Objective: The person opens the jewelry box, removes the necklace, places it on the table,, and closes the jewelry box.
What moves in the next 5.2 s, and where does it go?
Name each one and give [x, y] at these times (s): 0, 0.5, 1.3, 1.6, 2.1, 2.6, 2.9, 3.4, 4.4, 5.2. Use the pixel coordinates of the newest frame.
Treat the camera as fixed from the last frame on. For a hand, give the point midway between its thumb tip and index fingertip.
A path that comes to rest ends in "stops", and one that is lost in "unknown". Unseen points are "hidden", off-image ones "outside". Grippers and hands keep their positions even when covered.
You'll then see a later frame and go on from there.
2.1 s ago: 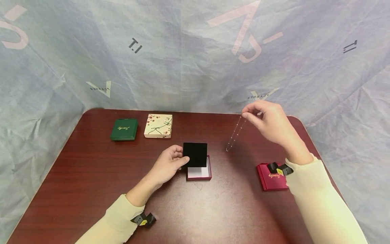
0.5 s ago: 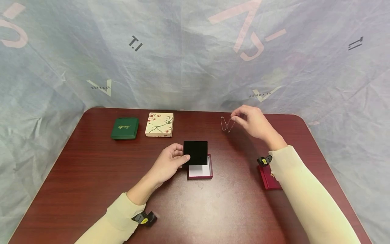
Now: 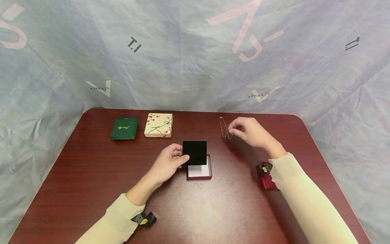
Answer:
black foam insert: [194, 153] [195, 152] [195, 153] [195, 153] [195, 153] [197, 152] [197, 152] [199, 153] [202, 155] [205, 160]
left hand: [188, 156] [188, 155] [188, 155] [188, 155] [188, 155] [189, 155] [190, 155] [191, 156] [188, 159] [191, 163]
right hand: [230, 131] [229, 142] [229, 155] [229, 155] [229, 152] [221, 149] [215, 153] [209, 152] [213, 155] [215, 159]

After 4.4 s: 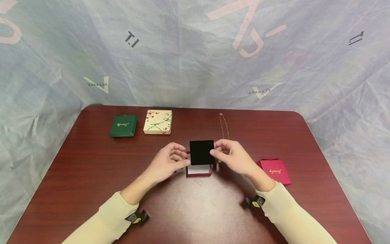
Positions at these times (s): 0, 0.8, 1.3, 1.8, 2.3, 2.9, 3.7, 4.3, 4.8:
black foam insert: [202, 152] [204, 158] [204, 159] [200, 161] stops
left hand: [187, 157] [190, 161] stops
right hand: [212, 153] [214, 157] [214, 159] [210, 162] [207, 163] stops

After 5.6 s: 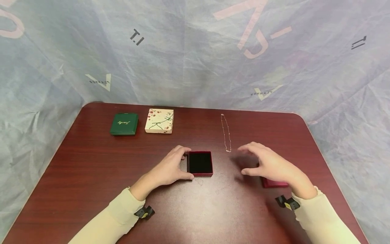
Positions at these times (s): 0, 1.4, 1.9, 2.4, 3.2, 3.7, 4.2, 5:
red jewelry box lid: [274, 182] [268, 168] [250, 156] [224, 152] [203, 159] [202, 161] stops
right hand: [241, 162] [266, 169] [247, 157] [219, 153] [199, 161] [199, 162] [203, 162] [206, 164]

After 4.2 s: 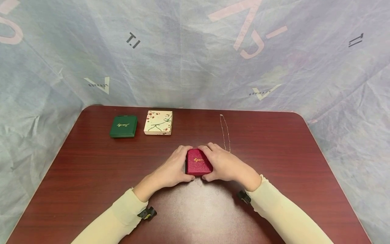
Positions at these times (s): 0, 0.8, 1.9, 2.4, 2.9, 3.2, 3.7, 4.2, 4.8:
red jewelry box lid: [199, 162] [200, 163] [200, 162] [194, 153] [192, 133] [192, 125] [193, 121] stops
left hand: [194, 163] [195, 165] [193, 164] [188, 154] [185, 135] [186, 126] [188, 121] [190, 122] [191, 119]
right hand: [201, 163] [205, 165] [206, 164] [213, 163] [217, 169] [217, 172] stops

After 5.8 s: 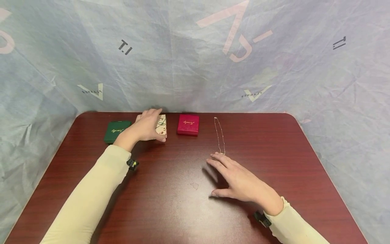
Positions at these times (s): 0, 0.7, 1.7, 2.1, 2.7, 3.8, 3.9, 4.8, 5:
floral cream box lid: [159, 126] [159, 126] [155, 126] [157, 127] [167, 138] [191, 161] [192, 162] [197, 161] [196, 161]
left hand: [164, 124] [150, 127] [149, 127] [151, 128] [161, 140] [184, 162] stops
right hand: [210, 177] [209, 178] [209, 177] [208, 168] [206, 158] [198, 162] [198, 162] [203, 162] [203, 162]

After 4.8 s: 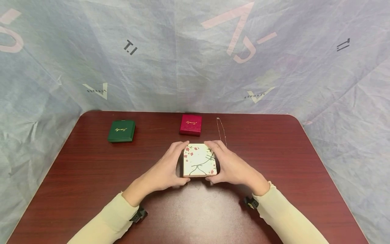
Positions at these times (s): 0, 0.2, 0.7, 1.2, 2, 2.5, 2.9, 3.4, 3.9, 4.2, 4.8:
floral cream box lid: [200, 160] [200, 160] [199, 161] [200, 163] [200, 163] [200, 162] [200, 161] [200, 161] [204, 158] [209, 157] [225, 157]
tan jewelry box base: hidden hidden hidden hidden hidden hidden hidden hidden [184, 162] [189, 161] [192, 161]
right hand: [206, 161] [206, 161] [204, 163] [201, 164] [201, 165] [201, 164] [201, 163] [201, 163] [204, 161] [209, 159] [227, 158]

